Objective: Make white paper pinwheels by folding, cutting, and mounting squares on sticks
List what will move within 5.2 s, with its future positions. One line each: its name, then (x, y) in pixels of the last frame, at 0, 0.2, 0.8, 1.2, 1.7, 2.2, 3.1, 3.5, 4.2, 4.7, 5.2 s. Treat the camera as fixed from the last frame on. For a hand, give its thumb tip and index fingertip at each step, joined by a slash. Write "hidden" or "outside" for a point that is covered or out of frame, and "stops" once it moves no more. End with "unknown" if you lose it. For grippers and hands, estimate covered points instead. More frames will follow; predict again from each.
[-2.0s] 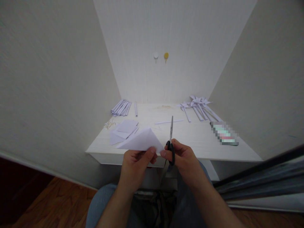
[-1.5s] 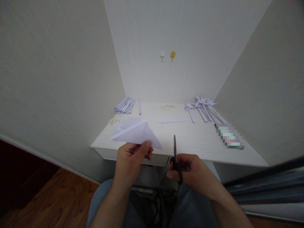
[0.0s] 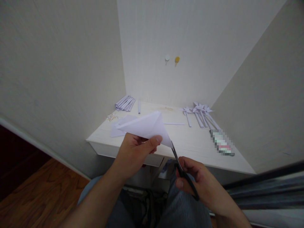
folded white paper square: (149, 127) (149, 127) (149, 129) (150, 130) (152, 133) (152, 133) (153, 134) (154, 130) (162, 140) (165, 149) (163, 153)
black-handled scissors: (179, 165) (179, 165) (178, 163) (177, 164) (176, 163) (176, 162) (171, 156) (167, 144) (178, 127) (183, 134) (182, 138)
left hand: (162, 137)/(157, 144) (162, 138)/(157, 144) (160, 138)/(156, 146) (161, 139)/(157, 146) (163, 143)/(159, 149) (157, 139)/(156, 146) (158, 140)/(157, 147) (158, 134)/(156, 140) (165, 145)/(163, 149) (154, 138)/(154, 148) (149, 137)/(151, 144)
right hand: (172, 180)/(180, 178) (173, 180)/(179, 180) (172, 181)/(181, 180) (170, 178)/(180, 179) (168, 178)/(179, 178) (169, 176)/(182, 177) (163, 165)/(171, 167) (158, 149)/(166, 154) (165, 135)/(169, 134) (168, 142)/(173, 141) (168, 150)/(173, 149)

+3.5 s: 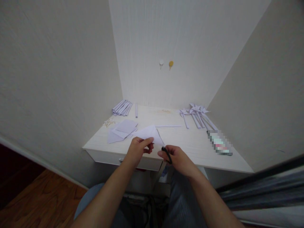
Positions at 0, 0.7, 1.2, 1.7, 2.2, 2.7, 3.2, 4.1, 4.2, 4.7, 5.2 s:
folded white paper square: (151, 134) (159, 144) (161, 153) (160, 158) (156, 153) (161, 149) (159, 150) (156, 155) (157, 155) (157, 155) (157, 161)
black-handled scissors: (164, 148) (174, 131) (178, 137) (178, 142) (179, 146) (183, 151) (176, 166) (172, 166) (173, 166) (171, 165) (170, 162)
left hand: (155, 139)/(153, 145) (162, 149)/(160, 153) (150, 143)/(150, 154) (145, 142)/(147, 149) (153, 141)/(153, 152) (160, 140)/(155, 153) (158, 141)/(153, 154) (157, 141)/(151, 155) (157, 142)/(151, 155) (158, 144)/(153, 157) (160, 149)/(155, 160)
right hand: (155, 154)/(163, 158) (161, 139)/(166, 138) (164, 147)/(169, 145) (164, 154)/(169, 153) (164, 153)/(168, 154) (165, 161)/(171, 160) (167, 183)/(172, 181) (160, 180)/(173, 185) (160, 179)/(172, 185) (161, 175)/(165, 179) (159, 174)/(165, 175)

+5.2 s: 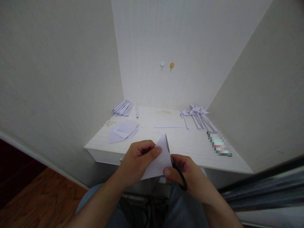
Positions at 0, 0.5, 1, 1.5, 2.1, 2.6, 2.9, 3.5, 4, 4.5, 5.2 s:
folded white paper square: (159, 160) (158, 160) (158, 155) (154, 142) (148, 136) (153, 140) (135, 144) (126, 146) (122, 148) (124, 148) (125, 149)
black-handled scissors: (172, 161) (171, 159) (169, 155) (167, 137) (168, 137) stops
long narrow white paper strip: (168, 127) (168, 127) (168, 127) (168, 127) (168, 127) (168, 127) (168, 127) (168, 127) (163, 125) (180, 128) (158, 120)
thin white paper sliver: hidden hidden hidden hidden hidden hidden (162, 145) (142, 128) (139, 129) stops
left hand: (162, 148)/(157, 159) (163, 149)/(156, 160) (161, 146)/(156, 154) (155, 136)/(152, 144) (149, 136)/(146, 141) (152, 143)/(150, 146) (132, 146)/(129, 148) (122, 149)/(118, 151) (118, 150)/(115, 152) stops
right hand: (161, 172)/(167, 174) (159, 166)/(167, 172) (158, 157)/(164, 164) (159, 140)/(165, 147) (169, 135)/(173, 137) (157, 149)/(158, 153) (161, 148)/(164, 151) (142, 127)/(143, 125) (164, 124)/(164, 121) (178, 126)/(180, 124) (160, 124)/(161, 121)

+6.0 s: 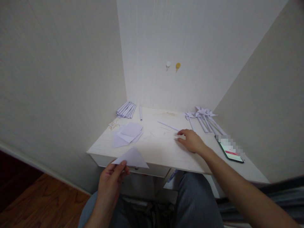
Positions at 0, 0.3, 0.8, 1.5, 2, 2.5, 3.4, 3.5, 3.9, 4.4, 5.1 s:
folded white paper square: (133, 158) (128, 161) (139, 142) (166, 121) (169, 121) (169, 122) (168, 124) (168, 126) (169, 130) stops
black-handled scissors: (180, 138) (191, 140) stops
thin white paper sliver: (148, 136) (148, 135) (161, 128) hidden hidden hidden hidden hidden hidden hidden hidden
left hand: (127, 162)/(125, 163) (123, 165)/(119, 165) (136, 145)/(133, 147) (167, 124)/(164, 126) (167, 125)/(164, 127) (165, 123)/(165, 126) (164, 126)/(161, 127) (164, 126)/(161, 127) (165, 127)/(160, 123) (169, 128)/(168, 126) (165, 128)/(165, 126)
right hand: (177, 140)/(176, 137) (147, 135)/(148, 132) (164, 128)/(163, 129) (167, 125)/(166, 127) (168, 125)/(168, 127) (170, 126)/(170, 127) (175, 124)/(173, 123) (173, 125)/(173, 124) (169, 130)/(169, 130) (169, 127)/(169, 128) (175, 119)/(171, 122)

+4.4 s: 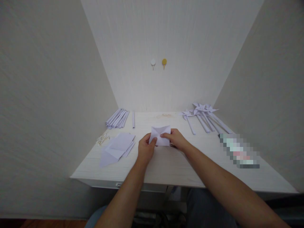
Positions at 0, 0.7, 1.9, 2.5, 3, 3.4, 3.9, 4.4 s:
left hand: (158, 138)/(158, 135) (154, 138)/(154, 135) (153, 134)/(153, 136) (155, 136)/(153, 136) (159, 138)/(156, 139) (157, 136)/(154, 138) (152, 135)/(152, 135) (154, 136)/(151, 137)
right hand: (160, 136)/(160, 136) (165, 125)/(162, 129) (159, 139)/(160, 140) (158, 138)/(160, 140) (160, 133)/(161, 135) (161, 134)/(162, 135) (160, 134)/(163, 137) (159, 137)/(159, 133)

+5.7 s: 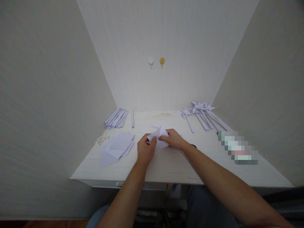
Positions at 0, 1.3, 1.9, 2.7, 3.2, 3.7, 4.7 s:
folded white paper square: (160, 137) (158, 135) (135, 152) (127, 194) (129, 187) (142, 181) (109, 176)
black-handled scissors: (190, 146) (190, 146) (185, 150) (198, 175) (195, 187) (207, 182) outside
left hand: (156, 137)/(156, 138) (153, 138)/(151, 137) (136, 153)/(135, 151) (117, 206)/(121, 193) (114, 200)/(115, 188) (131, 209)/(137, 191) (100, 208)/outside
right hand: (160, 139)/(160, 140) (162, 131)/(165, 133) (187, 147)/(186, 144) (201, 177)/(203, 179) (183, 210)/(189, 205) (168, 186)/(191, 186) outside

